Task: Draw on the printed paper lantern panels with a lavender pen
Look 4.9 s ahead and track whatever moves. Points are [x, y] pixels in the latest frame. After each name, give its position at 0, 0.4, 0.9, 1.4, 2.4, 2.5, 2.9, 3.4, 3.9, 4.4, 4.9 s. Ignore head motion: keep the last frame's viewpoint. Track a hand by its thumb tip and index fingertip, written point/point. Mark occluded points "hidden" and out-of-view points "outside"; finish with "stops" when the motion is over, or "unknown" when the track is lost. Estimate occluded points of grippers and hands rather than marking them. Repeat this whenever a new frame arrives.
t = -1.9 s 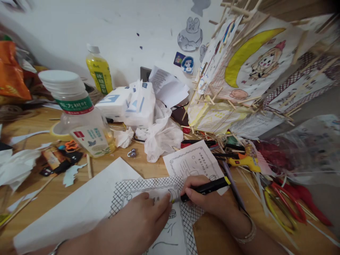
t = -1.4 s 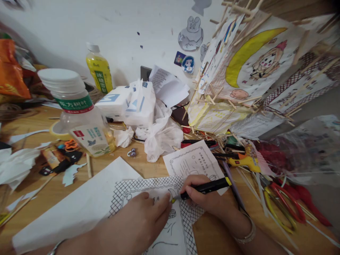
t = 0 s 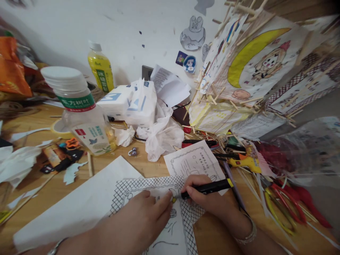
left hand: [159, 215]/[166, 211] [160, 215]/[166, 212] [160, 214]/[166, 211] [161, 214]/[166, 211] [163, 215]/[167, 213] [163, 215]/[168, 212] [161, 214]/[167, 212] [163, 213]/[167, 214] [163, 213]/[168, 214] [161, 212]/[168, 212] [167, 229]/[170, 228]
right hand: [185, 188]/[185, 198] [185, 188]/[185, 197] [186, 188]/[186, 197] [187, 188]/[186, 196] [187, 186]/[187, 196] [187, 187]/[187, 196] [188, 185]/[187, 194] [187, 188]/[187, 197] [187, 187]/[187, 198] [186, 186]/[187, 196] [187, 182]/[188, 188]

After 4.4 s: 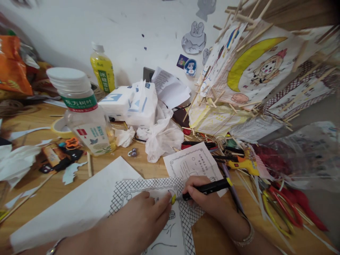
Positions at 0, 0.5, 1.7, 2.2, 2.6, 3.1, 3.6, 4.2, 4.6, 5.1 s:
left hand: [160, 214]/[167, 214] [166, 230]/[168, 230] [159, 212]/[170, 207] [161, 214]/[168, 212] [160, 214]/[166, 214] [160, 213]/[167, 211] [161, 215]/[165, 214] stops
right hand: [185, 188]/[186, 198] [187, 183]/[188, 190] [187, 187]/[190, 196] [185, 188]/[190, 197] [185, 187]/[191, 196] [185, 187]/[190, 196] [185, 187]/[189, 196] [187, 186]/[191, 194] stops

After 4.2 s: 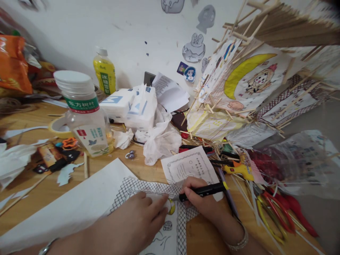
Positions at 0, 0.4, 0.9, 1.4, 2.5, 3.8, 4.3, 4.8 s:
left hand: [157, 219]/[161, 219] [158, 221]/[162, 220] [156, 220]/[160, 220] [157, 220]/[161, 219] [153, 220]/[169, 208] stops

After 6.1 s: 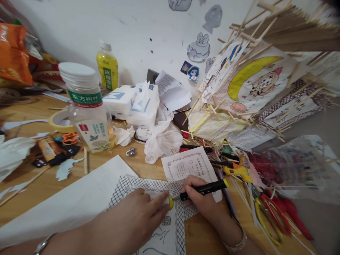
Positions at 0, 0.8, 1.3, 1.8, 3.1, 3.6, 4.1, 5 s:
black marker with yellow end: [203, 190] [202, 190] [202, 190] [211, 187] [203, 199] [205, 195] [210, 181] [206, 174]
printed paper panel with small yellow moon: [148, 224] [148, 224] [148, 224] [148, 224] [134, 222] [147, 193] [153, 169] [160, 139]
left hand: [152, 217]/[166, 210] [153, 216]/[163, 213] [152, 216]/[165, 210] [156, 210]/[170, 207] [137, 161]/[139, 152] [130, 142]/[130, 136] unknown
right hand: [184, 188]/[187, 196] [183, 189]/[186, 196] [181, 188]/[186, 196] [188, 177]/[188, 185] [190, 189]/[183, 176] [190, 188]/[184, 171] [198, 168]/[190, 160] [204, 166]/[186, 158]

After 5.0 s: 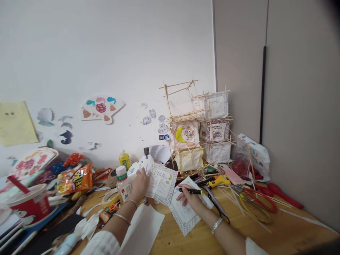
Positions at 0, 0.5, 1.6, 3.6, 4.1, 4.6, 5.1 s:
black marker with yellow end: [190, 191] [193, 192] [191, 195] [151, 217] stops
printed paper panel with small yellow moon: [160, 183] [159, 184] [159, 184] [160, 186] [158, 174] [156, 163] [160, 185]
lavender pen: [214, 199] [214, 199] [214, 199] [214, 190] [210, 188] [209, 188] [201, 186]
left hand: [152, 175]/[150, 170] [179, 193]/[177, 186] [186, 198]/[185, 192] [165, 202]/[166, 192] unknown
right hand: [183, 185]/[178, 187] [188, 182]/[181, 200] [191, 179]/[189, 187] [202, 178]/[202, 178] [201, 176]/[200, 178] [200, 177]/[200, 178] [199, 189]/[201, 192]

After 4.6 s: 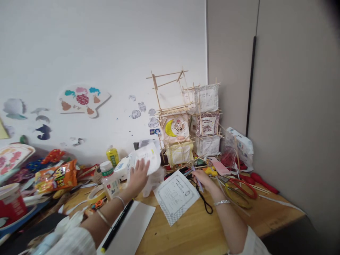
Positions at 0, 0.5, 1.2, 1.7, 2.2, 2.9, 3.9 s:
printed paper panel with small yellow moon: [145, 159] [149, 180] [146, 181] [152, 171] [148, 170] [142, 168] [143, 164]
printed paper panel with uncolored drawing: [176, 196] [176, 196] [176, 196] [176, 196] [176, 196] [174, 195] [168, 198]
lavender pen: [197, 180] [190, 179] [189, 177] [188, 178] [187, 180] [186, 178] [180, 184]
left hand: [149, 170]/[148, 163] [162, 196]/[163, 183] [153, 190]/[154, 182] [154, 182]/[155, 175] unknown
right hand: [189, 170]/[189, 171] [188, 182]/[190, 184] [190, 179]/[189, 179] [189, 181]/[188, 181] [189, 181]/[188, 182] [188, 181]/[186, 181] [183, 187]/[182, 189]

